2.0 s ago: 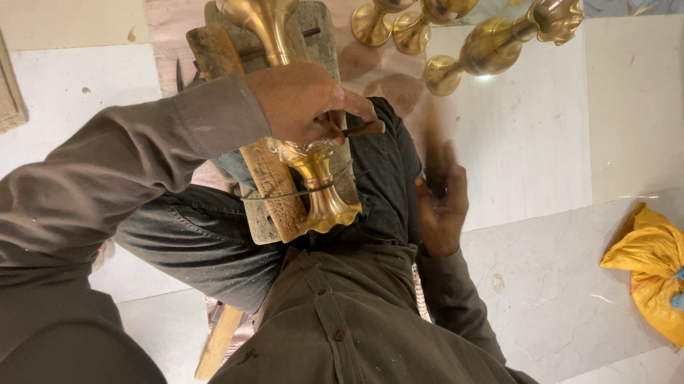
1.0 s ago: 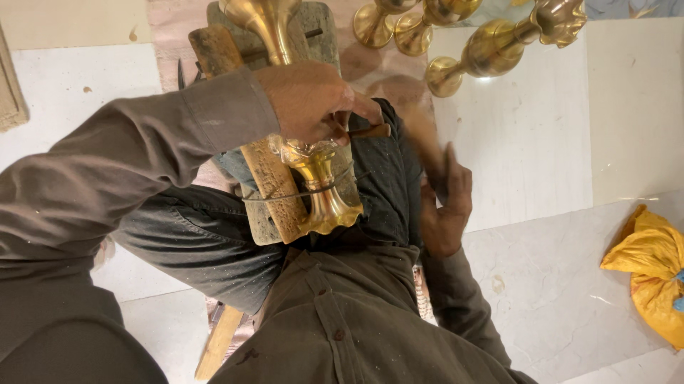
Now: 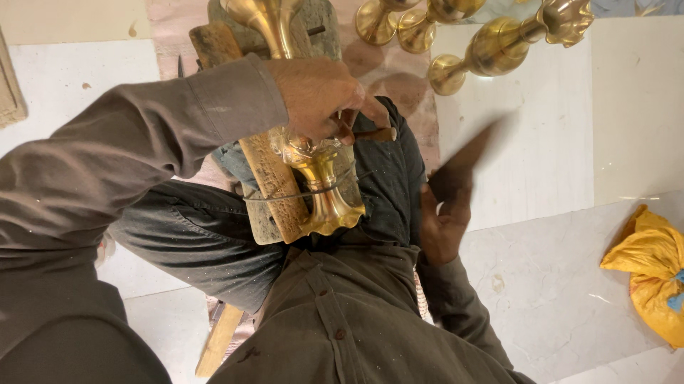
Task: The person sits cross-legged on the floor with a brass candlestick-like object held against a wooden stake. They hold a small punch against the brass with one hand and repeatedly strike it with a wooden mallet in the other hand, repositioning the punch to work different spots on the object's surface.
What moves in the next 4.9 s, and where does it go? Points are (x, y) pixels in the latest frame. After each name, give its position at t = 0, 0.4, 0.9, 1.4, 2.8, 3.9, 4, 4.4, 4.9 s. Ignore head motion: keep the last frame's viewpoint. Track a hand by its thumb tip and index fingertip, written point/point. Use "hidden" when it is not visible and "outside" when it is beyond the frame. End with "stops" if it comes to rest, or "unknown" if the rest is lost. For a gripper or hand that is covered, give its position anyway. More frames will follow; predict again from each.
wooden mallet stick: (462, 162) (385, 158) (462, 148) (475, 145) (490, 162) (383, 159) (398, 151) (391, 144) (364, 76)
small metal punch with red band: (369, 135) (366, 128) (368, 124) (368, 126) (371, 133) (307, 81) (288, 84) (235, 109) (244, 77)
engraved brass vase: (303, 128) (303, 128) (303, 128) (303, 128) (303, 128) (303, 128) (303, 128) (303, 128) (306, 114)
left hand: (345, 137)/(388, 122) (341, 134)/(383, 110) (345, 131)/(385, 105) (346, 133)/(387, 108) (345, 134)/(386, 123) (332, 84)/(353, 44) (302, 83)/(313, 46) (246, 112)/(232, 85) (252, 57)/(223, 28)
right hand: (428, 188)/(453, 162) (400, 196)/(412, 159) (434, 179)/(457, 144) (432, 183)/(457, 149) (437, 190)/(472, 164) (391, 206)/(405, 166) (393, 203)/(406, 164) (395, 191)/(406, 156) (327, 153)/(346, 105)

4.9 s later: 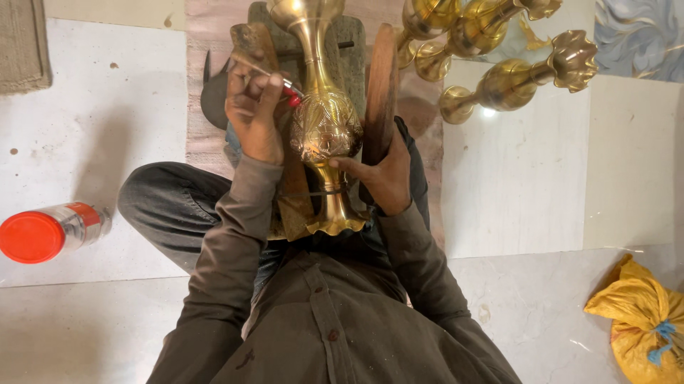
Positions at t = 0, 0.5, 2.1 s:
wooden mallet stick: (381, 94) (384, 83) (392, 39)
small metal punch with red band: (269, 77) (280, 64) (311, 94)
left hand: (280, 60)/(258, 30) (306, 43)/(285, 12) (323, 105)/(299, 67)
right hand: (335, 160)/(360, 118) (332, 148)/(349, 104) (445, 52)/(446, 30)

